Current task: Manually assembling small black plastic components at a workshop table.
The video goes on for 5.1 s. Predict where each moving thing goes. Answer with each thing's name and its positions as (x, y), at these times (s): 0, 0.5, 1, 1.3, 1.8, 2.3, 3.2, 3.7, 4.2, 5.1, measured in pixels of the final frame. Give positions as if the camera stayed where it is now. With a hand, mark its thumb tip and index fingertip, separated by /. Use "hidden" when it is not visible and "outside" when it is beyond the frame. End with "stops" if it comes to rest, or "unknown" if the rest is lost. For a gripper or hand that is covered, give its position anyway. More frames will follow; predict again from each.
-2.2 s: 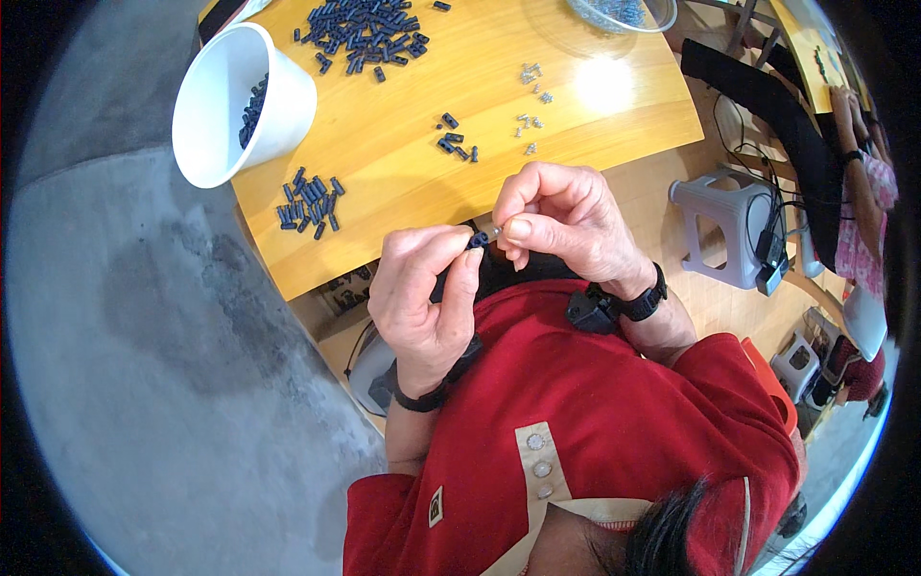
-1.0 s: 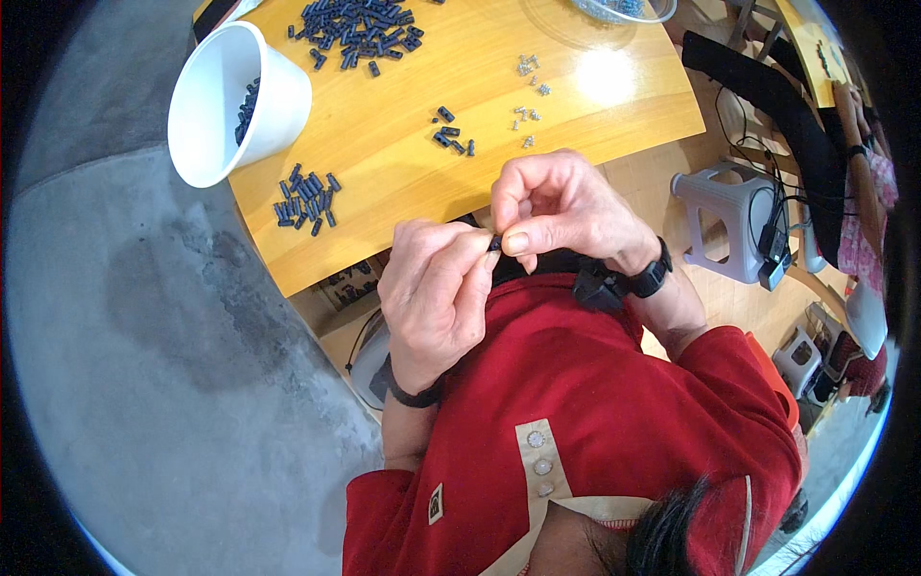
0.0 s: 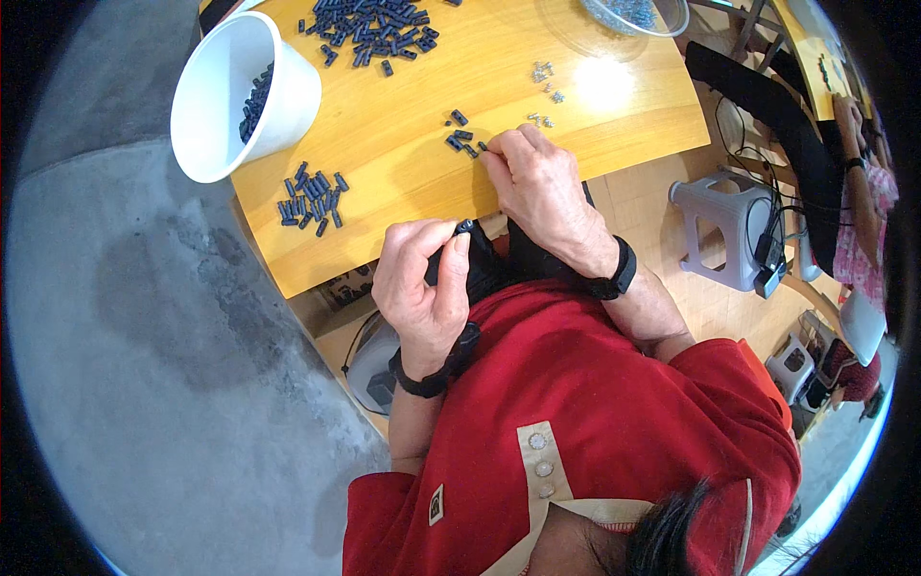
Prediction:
black plastic sleeve: (463, 228) (488, 242) (499, 250) (499, 251) (496, 241) (500, 241) (463, 239) (444, 238) (306, 217) hidden
small black plastic insert: (482, 147) (526, 215) (533, 246) (525, 250) (514, 240) (515, 240) hidden hidden hidden hidden
left hand: (456, 232)/(451, 224) (478, 247)/(475, 236) (494, 253)/(490, 243) (489, 253)/(489, 243) (484, 247)/(484, 238) (487, 251)/(490, 233) (500, 261)/(502, 245) (440, 247)/(432, 241) (313, 213)/(300, 214) (422, 184)/(396, 159)
right hand: (486, 159)/(499, 154) (536, 207)/(523, 200) (541, 236)/(527, 230) (530, 244)/(524, 239) (521, 213)/(508, 225) (516, 223)/(491, 240) (507, 259)/(488, 254) (485, 237)/(461, 248) (500, 193)/(498, 210) (505, 183)/(501, 199)

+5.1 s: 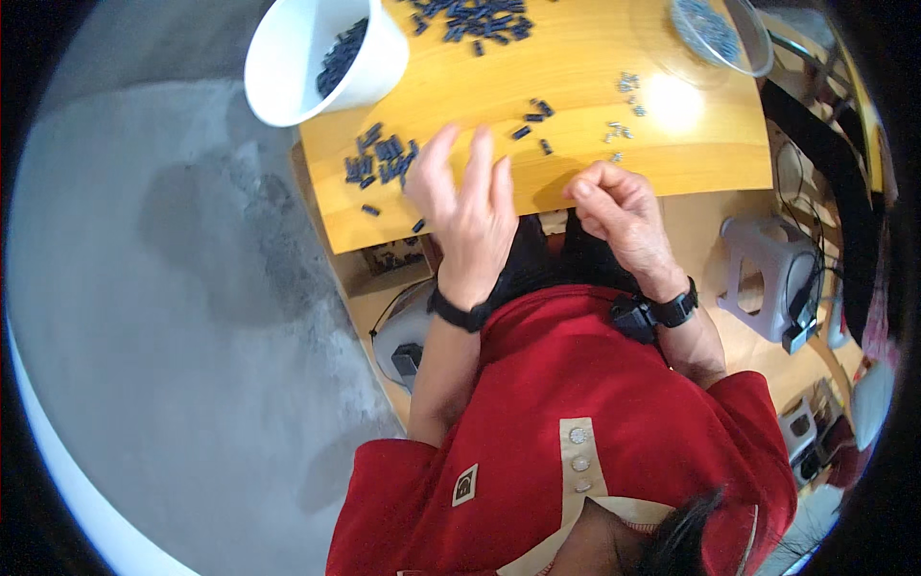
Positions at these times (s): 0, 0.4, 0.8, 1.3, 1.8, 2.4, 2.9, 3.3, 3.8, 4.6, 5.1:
black plastic sleeve: (521, 132) (521, 132) (521, 132) (521, 132) (521, 132) (521, 132) (523, 139) (540, 195) (547, 207) (558, 225) (562, 224)
small heap of black plastic components: (380, 161) (386, 158) (392, 150) (384, 140) (368, 149) (376, 159) stops
left hand: (493, 168)/(474, 139) (420, 176)/(345, 158) (444, 152)/(363, 126) (449, 129)/(384, 110) (440, 127)/(428, 111) (429, 140)/(421, 130) (517, 155)/(518, 139) (531, 204)/(533, 188) (553, 222)/(558, 215) (548, 229)/(548, 219) unknown
right hand: (575, 184)/(569, 198) (535, 209)/(538, 221) (544, 204)/(547, 215) (548, 200)/(553, 214) (549, 195)/(553, 209) (554, 196)/(556, 212) (566, 200)/(564, 210) (581, 209)/(583, 203) (572, 221)/(579, 231) (619, 171)/(624, 158) (620, 163)/(622, 157)

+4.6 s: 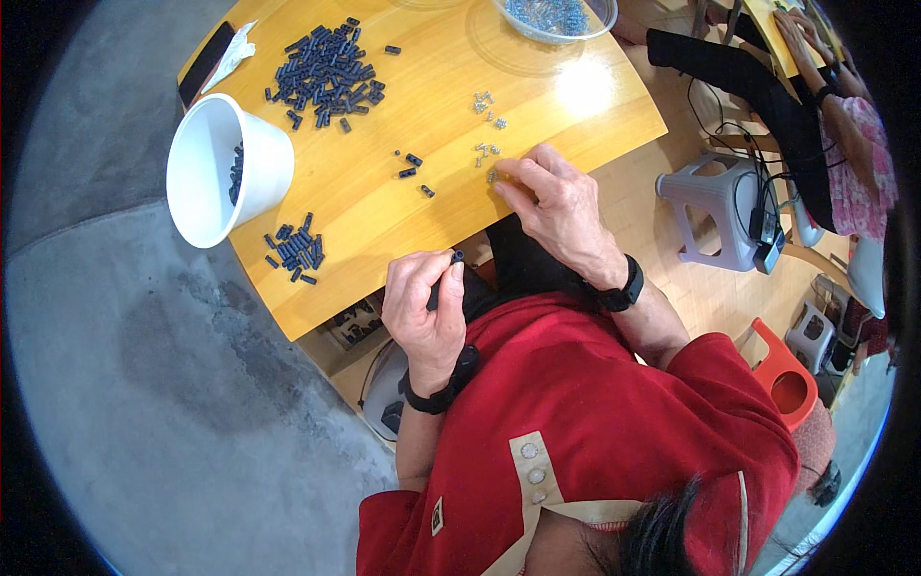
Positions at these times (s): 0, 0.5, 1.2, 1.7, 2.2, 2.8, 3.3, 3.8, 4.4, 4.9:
black plastic sleeve: (456, 258) (457, 256) (458, 254) (449, 264) (460, 264) (472, 284) (442, 277) (419, 272) (413, 268) (433, 278)
small metal spring: (492, 176) (493, 170) (500, 206) (468, 252) (468, 259) hidden hidden hidden hidden hidden
small black plastic insert: (426, 190) (426, 190) (426, 190) (426, 190) (426, 190) (426, 190) (426, 190) (426, 190) (426, 198) (451, 269)
right hand: (505, 184)/(506, 172) (505, 177)/(505, 171) (513, 201)/(504, 198) (479, 246)/(474, 225) (478, 256)/(478, 239) (478, 274)/(474, 255) (460, 273)/(457, 278) (444, 217)/(449, 210) (441, 203)/(443, 195) (467, 261)/(458, 252)

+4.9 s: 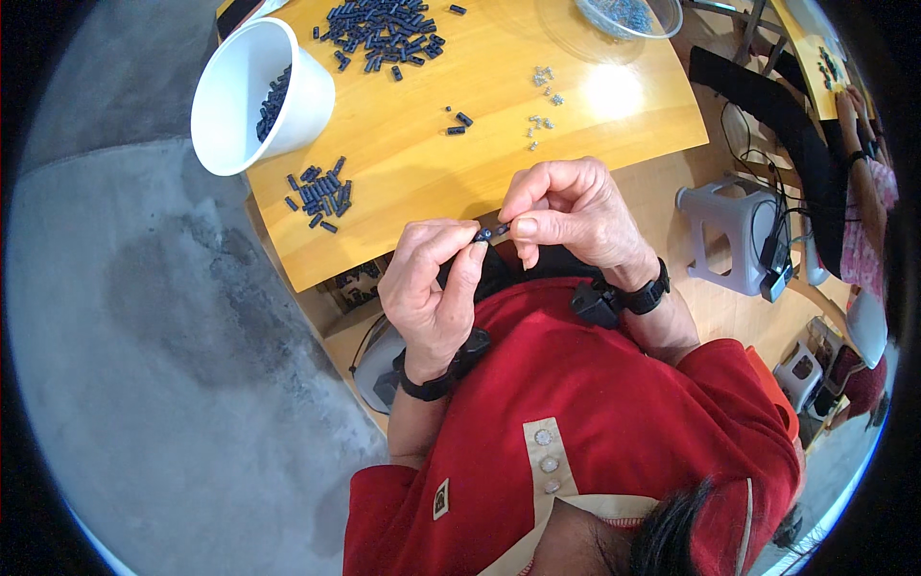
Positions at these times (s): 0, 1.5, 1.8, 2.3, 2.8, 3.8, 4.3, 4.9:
black plastic sleeve: (482, 235) (501, 238) (503, 236) (514, 246) (433, 234) (327, 222) hidden hidden
left hand: (476, 241)/(470, 230) (493, 248)/(493, 229) (493, 245)/(494, 231) (501, 253)/(509, 225) (506, 264)/(503, 241) (334, 226)/(320, 227) (354, 207)/(341, 200) (382, 216)/(346, 204)
right hand: (516, 224)/(507, 214) (524, 226)/(519, 225) (528, 221)/(510, 222) (538, 245)/(496, 252) (515, 261)/(502, 257) (481, 204)/(481, 219) (482, 207)/(487, 219) (473, 138)/(470, 129)

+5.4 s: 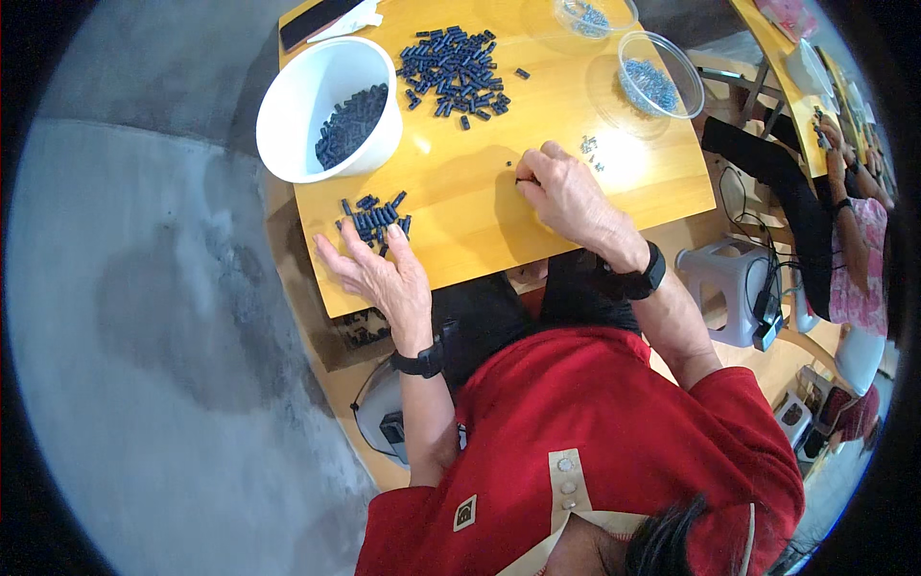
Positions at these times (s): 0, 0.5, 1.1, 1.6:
white plastic tub: (330, 111) (330, 111) (330, 111) (367, 112)
pair of black plastic sleeves: (518, 180) (521, 81) hidden hidden
left hand: (392, 229)/(340, 223) (428, 216)/(364, 198) (388, 212)/(332, 200) (339, 168)/(307, 146)
right hand: (530, 180)/(531, 172) (523, 90)/(528, 84) (509, 74)/(515, 60) (455, 128)/(449, 115)

